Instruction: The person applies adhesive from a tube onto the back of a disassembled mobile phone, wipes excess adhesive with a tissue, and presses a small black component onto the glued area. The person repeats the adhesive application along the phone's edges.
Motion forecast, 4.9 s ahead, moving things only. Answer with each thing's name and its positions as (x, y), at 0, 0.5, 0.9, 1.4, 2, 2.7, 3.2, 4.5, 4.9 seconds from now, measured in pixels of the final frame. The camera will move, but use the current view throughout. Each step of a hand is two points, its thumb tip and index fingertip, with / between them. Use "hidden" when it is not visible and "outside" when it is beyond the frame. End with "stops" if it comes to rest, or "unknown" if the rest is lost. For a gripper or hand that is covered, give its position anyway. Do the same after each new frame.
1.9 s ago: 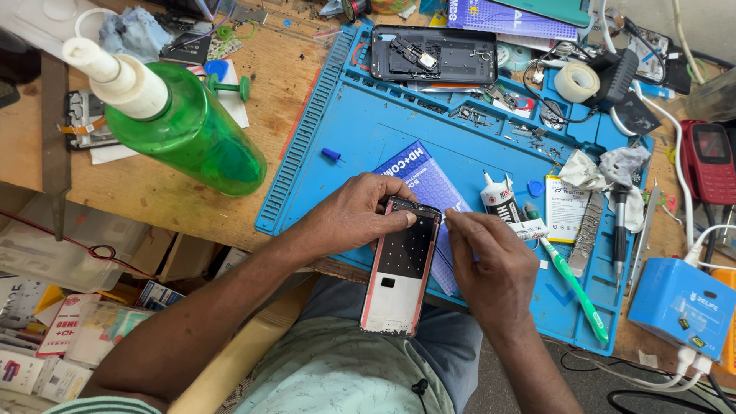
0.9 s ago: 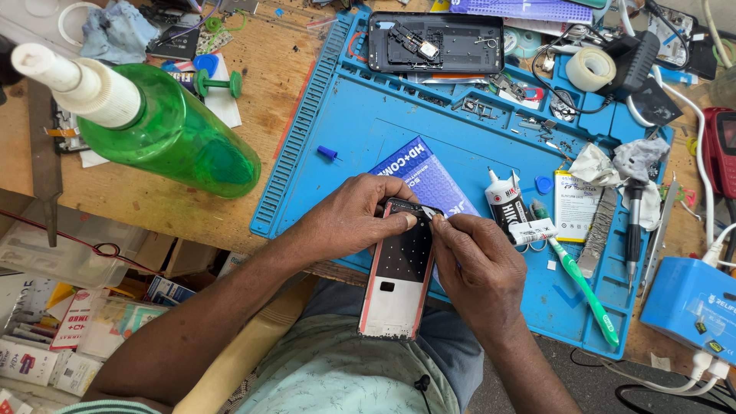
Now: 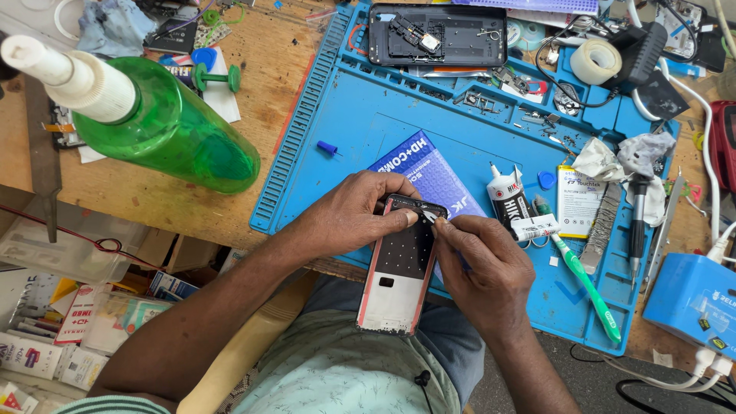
phone frame with red edges: (396, 267) (398, 266) (401, 266) (400, 261) (397, 264) (397, 264) (399, 265) (388, 250) (385, 252)
small metal scalpel blade: (430, 216) (436, 221) (454, 232) (475, 246) hidden hidden (488, 255) stops
crumpled white tissue: (597, 161) (597, 161) (597, 161) (597, 161) (597, 161) (597, 161) (597, 161) (716, 164) (426, 178)
left hand: (415, 219)/(420, 214) (414, 219)/(420, 214) (415, 219)/(422, 210) (409, 213)/(415, 203) (409, 213)/(412, 205) (406, 217)/(411, 206) (406, 216)/(412, 207) (420, 204)/(426, 202) (419, 212)/(423, 210)
right hand: (437, 233)/(442, 223) (444, 238)/(447, 224) (465, 233)/(470, 221) (483, 280)/(479, 254) (445, 245)/(442, 215) (464, 237)/(483, 228) (582, 256)/(594, 242) (710, 186)/(714, 179) (449, 196)/(443, 182)

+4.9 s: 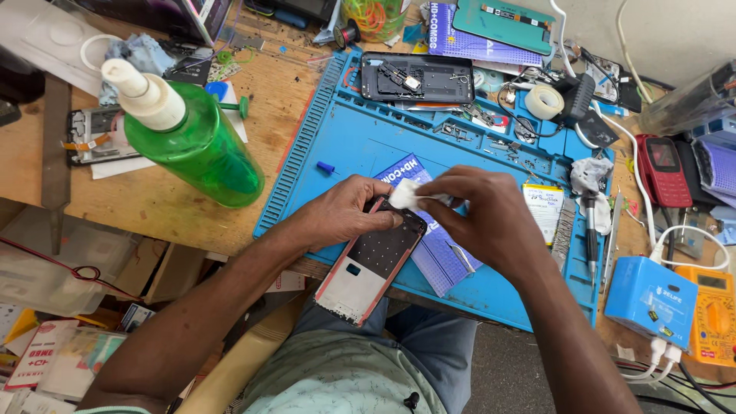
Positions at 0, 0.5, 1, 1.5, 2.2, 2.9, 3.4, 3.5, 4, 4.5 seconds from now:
phone frame with red edges: (369, 262) (369, 264) (366, 263) (365, 267) (376, 262) (376, 261) (374, 261) (374, 260) (383, 259) (386, 253)
crumpled white tissue: (405, 194) (402, 197) (404, 197) (394, 200) (434, 184) (397, 227) (396, 230) (393, 229) (560, 195) (531, 249)
left hand: (399, 225)/(402, 224) (398, 223)/(396, 226) (395, 220)/(398, 220) (392, 222)/(401, 221) (396, 219)/(398, 217) (394, 220)/(399, 213) (393, 220)/(398, 213) (393, 220)/(398, 213) (395, 218)/(399, 212) (392, 210)/(396, 203)
right hand: (425, 208)/(419, 197) (414, 207)/(414, 208) (414, 206)/(409, 200) (413, 206)/(418, 208) (443, 185)/(445, 178) (408, 244)/(399, 204) (405, 241)/(402, 205) (406, 242)/(400, 205) (553, 209)/(564, 191) (506, 269)/(505, 254)

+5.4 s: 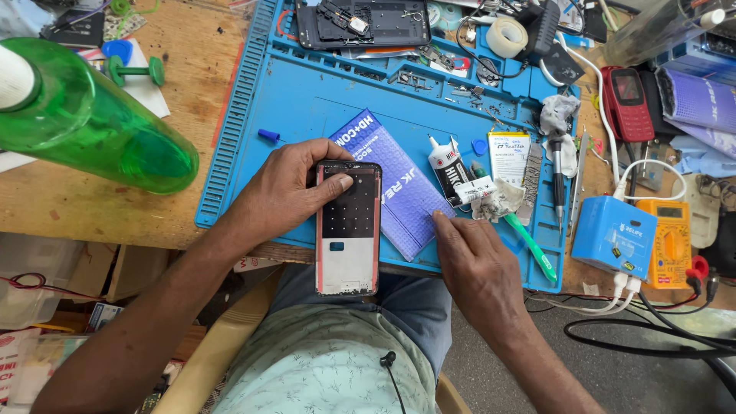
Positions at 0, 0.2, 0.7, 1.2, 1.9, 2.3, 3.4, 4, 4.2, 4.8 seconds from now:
phone frame with red edges: (347, 229) (347, 229) (348, 229) (347, 228) (345, 228) (338, 255) (363, 251) stops
tiny black phone component: hidden hidden hidden hidden hidden hidden (453, 221) (358, 188) stops
left hand: (349, 182)/(351, 167) (349, 183)/(351, 167) (350, 184)/(354, 167) (348, 183)/(351, 166) (347, 185)/(352, 164) (384, 229)/(423, 196) (374, 206)/(381, 194) (356, 199)/(350, 193) stops
right hand: (442, 241)/(439, 214) (446, 248)/(431, 213) (478, 271)/(426, 219) (461, 258)/(440, 221) (450, 241)/(430, 206) (448, 238)/(432, 197) (461, 227)/(459, 216) (370, 195)/(372, 182) stops

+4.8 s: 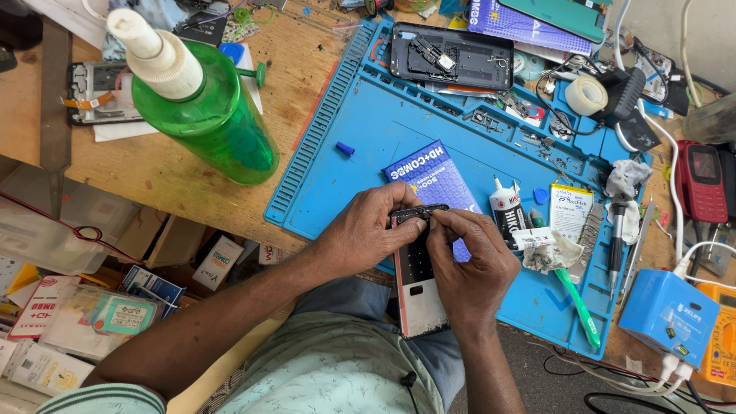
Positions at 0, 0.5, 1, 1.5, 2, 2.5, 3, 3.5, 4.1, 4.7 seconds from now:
phone frame with red edges: (420, 273) (418, 272) (418, 271) (423, 271) (414, 269) (400, 253) (414, 247) (416, 263) stops
tiny black phone component: (425, 212) (424, 213) (424, 213) (441, 218) (476, 218) (493, 260) hidden hidden (485, 253) (481, 238)
left hand: (423, 224)/(419, 219) (421, 224)/(418, 219) (423, 224)/(418, 217) (426, 227)/(426, 218) (416, 221)/(419, 210) (405, 209)/(406, 200) (430, 202)/(424, 176) (471, 259)/(471, 247) (481, 252)/(481, 251) (485, 231)/(481, 239)
right hand: (434, 222)/(440, 211) (434, 221)/(439, 210) (433, 224)/(438, 212) (446, 229)/(453, 216) (480, 227)/(487, 213) (495, 267)/(497, 257) (477, 257)/(488, 257) (488, 262)/(488, 261) (481, 260)/(473, 257) (474, 246)/(470, 239)

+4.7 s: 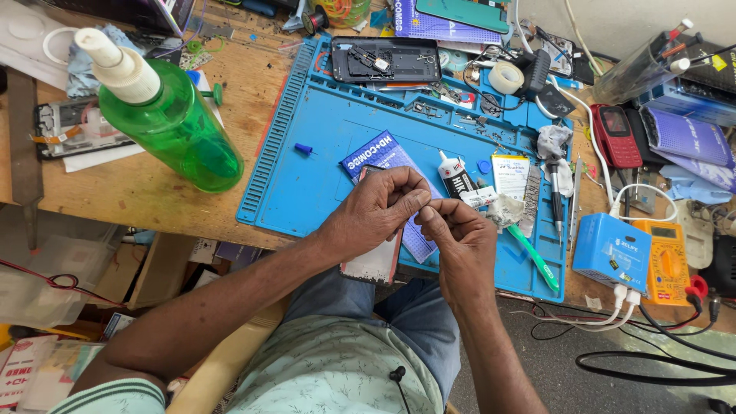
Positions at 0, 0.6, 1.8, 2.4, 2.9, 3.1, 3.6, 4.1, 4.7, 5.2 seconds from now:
tiny black phone component: (429, 202) (424, 202) (418, 204) (417, 193) (408, 195) (421, 189) (414, 204) (411, 188) (412, 190) (407, 178)
left hand: (428, 192)/(428, 202) (424, 200)/(416, 200) (409, 199)/(405, 219) (411, 195)/(409, 202) (408, 190)/(407, 183) (408, 190)/(414, 179) (410, 205)/(413, 196) (402, 190)/(405, 181) (400, 191)/(403, 185) (368, 199)/(370, 164)
right hand: (426, 212)/(422, 209) (422, 211)/(419, 210) (436, 204)/(425, 201) (424, 201)/(422, 195) (429, 197)/(422, 195) (428, 196)/(426, 192) (425, 204)/(442, 187) (429, 199)/(434, 186) (416, 198)/(422, 190) (413, 181)/(416, 174)

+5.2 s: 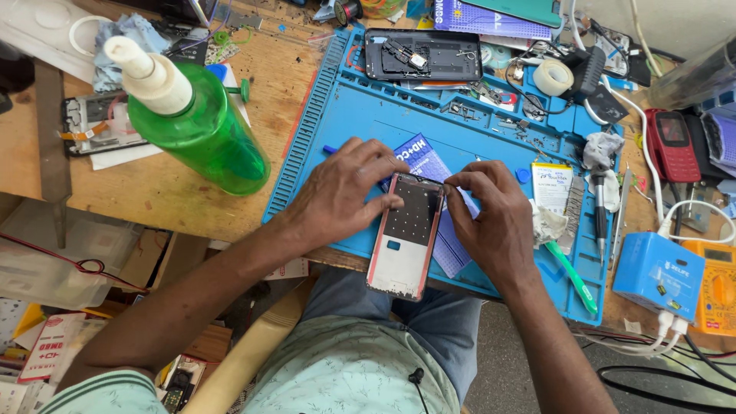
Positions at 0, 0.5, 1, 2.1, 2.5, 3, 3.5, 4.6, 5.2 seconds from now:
tiny black phone component: (443, 184) (421, 178) (418, 179) (417, 180) (417, 180) (417, 179) hidden hidden hidden
right hand: (449, 188)/(453, 181) (430, 183)/(433, 174) (429, 184)/(431, 175) (427, 185)/(431, 177) (427, 185)/(431, 177) (426, 185)/(429, 178) (441, 189)/(431, 174) (428, 180)/(431, 176) (429, 179)/(431, 177)

